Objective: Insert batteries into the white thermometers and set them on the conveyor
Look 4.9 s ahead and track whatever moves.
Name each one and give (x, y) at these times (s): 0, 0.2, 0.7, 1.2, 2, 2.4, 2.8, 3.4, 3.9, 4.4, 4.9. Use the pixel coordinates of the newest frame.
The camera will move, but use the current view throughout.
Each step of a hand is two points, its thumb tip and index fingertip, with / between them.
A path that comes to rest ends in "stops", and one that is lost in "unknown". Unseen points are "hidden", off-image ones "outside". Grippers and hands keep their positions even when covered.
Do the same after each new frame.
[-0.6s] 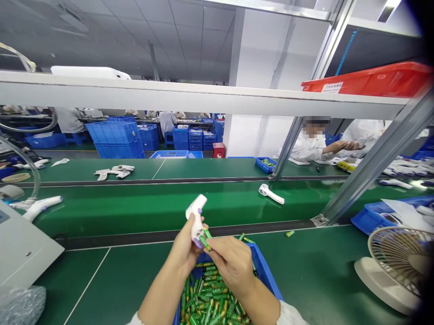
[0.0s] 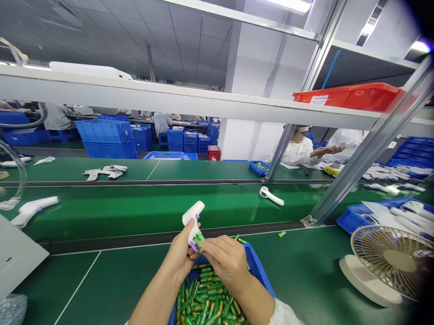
white and purple thermometer: (193, 222) (192, 222) (197, 223) (202, 225) (183, 218) (206, 223) (209, 222) (213, 224) (214, 223) (214, 222) (211, 221)
green and gold battery: (199, 243) (197, 244) (200, 250) (198, 239) (188, 232) hidden hidden hidden hidden hidden hidden
left hand: (193, 219)/(201, 225) (192, 220)/(199, 225) (195, 221)/(203, 228) (196, 223)/(204, 229) (186, 218)/(194, 220) (201, 222)/(209, 227) (202, 222)/(210, 227) (206, 225)/(212, 233) (209, 226)/(214, 234) (208, 229)/(213, 239) (209, 230)/(214, 239)
right hand: (206, 249)/(199, 245) (203, 250)/(197, 246) (196, 258)/(195, 247) (214, 233)/(208, 235) (210, 273)/(207, 275) (218, 254)/(214, 243) (216, 249)/(208, 236) (211, 271)/(204, 237) (215, 253)/(210, 246) (216, 245)/(211, 242) (214, 246)/(212, 245)

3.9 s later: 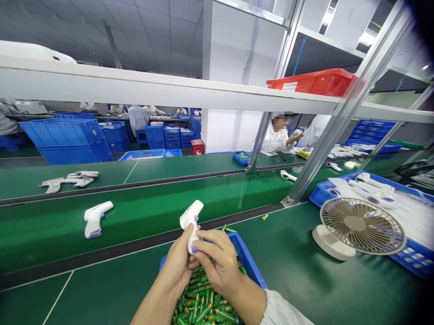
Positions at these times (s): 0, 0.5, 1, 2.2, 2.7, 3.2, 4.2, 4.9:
white and purple thermometer: (191, 223) (192, 222) (190, 222) (188, 182) (203, 189) (207, 194) stops
white and purple thermometer: (96, 217) (96, 217) (96, 217) (96, 217) (96, 217) (181, 194) (159, 214) (168, 214)
left hand: (193, 223)/(200, 230) (193, 226)/(198, 236) (194, 227)/(199, 235) (188, 190)/(187, 192) (194, 189)/(194, 195) (168, 198)/(168, 202) (180, 217)/(186, 221) (183, 216)/(189, 220)
right hand: (200, 250)/(193, 244) (201, 241)/(195, 240) (199, 242)/(197, 242) (189, 264)/(187, 263) (189, 267)/(189, 268) (220, 266)/(209, 264) (224, 267)/(220, 266) (200, 250)/(199, 251)

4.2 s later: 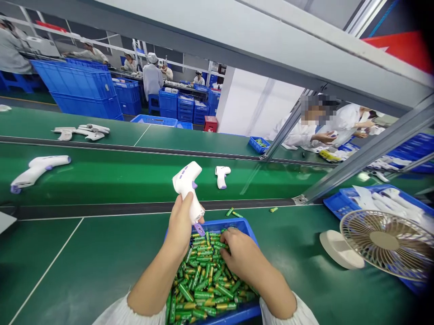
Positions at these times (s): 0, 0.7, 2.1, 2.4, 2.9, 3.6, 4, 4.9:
white and purple thermometer: (188, 188) (189, 190) (190, 195) (189, 197) (175, 171) (212, 167) stops
white and purple thermometer: (39, 170) (39, 170) (39, 170) (39, 170) (39, 170) (149, 179) (181, 182) (175, 189)
green and gold battery: hidden (204, 226) (201, 215) hidden hidden hidden hidden hidden
green and gold battery: hidden hidden hidden hidden hidden (196, 219) (195, 218) (177, 204)
left hand: (193, 192)/(197, 197) (196, 192)/(200, 197) (197, 193)/(202, 205) (199, 197)/(201, 210) (178, 170)/(176, 174) (170, 176)/(171, 178) (178, 184)/(186, 192) (171, 188)/(179, 190)
right hand: (226, 248)/(222, 246) (210, 230)/(208, 230) (199, 231)/(197, 204) (205, 214)/(200, 213) (193, 247)/(186, 251) (200, 225)/(194, 220) (196, 223)/(195, 224) (196, 261)/(190, 259)

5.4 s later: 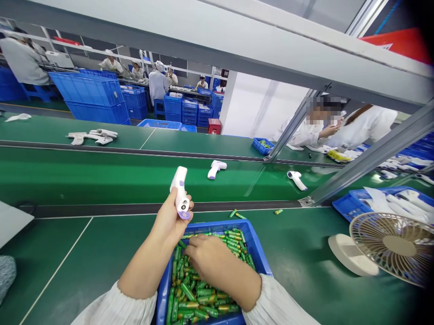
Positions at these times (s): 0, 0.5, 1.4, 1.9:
white and purple thermometer: (180, 190) (176, 189) (195, 195) (197, 195)
green and gold battery: (184, 206) (182, 206) (196, 217) hidden
green and gold battery: hidden (180, 260) (200, 212) hidden
left hand: (179, 188)/(186, 191) (175, 187)/(183, 190) (195, 193)/(200, 200) (199, 196)/(204, 207)
right hand: (194, 261)/(190, 259) (179, 263)/(176, 260) (208, 228)/(206, 205) (207, 220)/(204, 218)

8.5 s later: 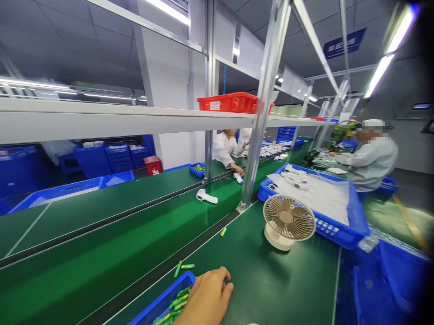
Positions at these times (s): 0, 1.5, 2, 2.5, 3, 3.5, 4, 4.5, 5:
white and purple thermometer: hidden outside outside (49, 322) (70, 317) (76, 318) (61, 322) outside (71, 321)
green and gold battery: hidden hidden outside (96, 314) outside (102, 324) hidden hidden hidden
green and gold battery: hidden hidden hidden hidden hidden hidden (125, 303) outside hidden
left hand: (229, 284)/(233, 284) outside outside (76, 307)/(92, 307) (87, 307)/(105, 294) (88, 303)/(106, 302) (92, 301)/(109, 296) (95, 302)/(116, 291) (96, 301)/(107, 310)

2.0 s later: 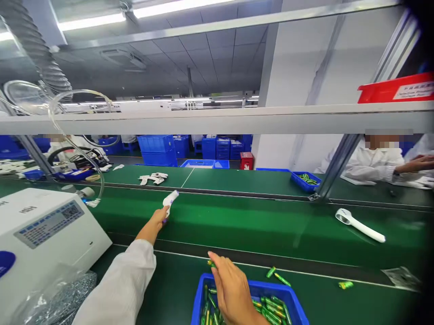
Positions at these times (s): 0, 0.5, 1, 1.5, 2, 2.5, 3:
white and purple thermometer: (169, 202) (210, 235) (217, 241) (219, 244) (215, 240) (214, 241) (219, 244)
green and gold battery: (212, 264) (228, 251) (225, 258) (224, 259) hidden hidden hidden
green and gold battery: hidden hidden hidden hidden (243, 260) (232, 263) hidden
left hand: (174, 201)/(173, 207) (215, 236)/(221, 243) (219, 241)/(227, 242) (219, 239)/(227, 247) (224, 241)/(229, 245) (227, 243)/(232, 245) (224, 242)/(229, 254)
right hand: (217, 272)/(208, 255) (236, 256)/(224, 244) (228, 260)/(221, 249) (244, 256)/(237, 248) (235, 253)/(233, 256) (231, 267)/(227, 242) (226, 259)/(223, 255)

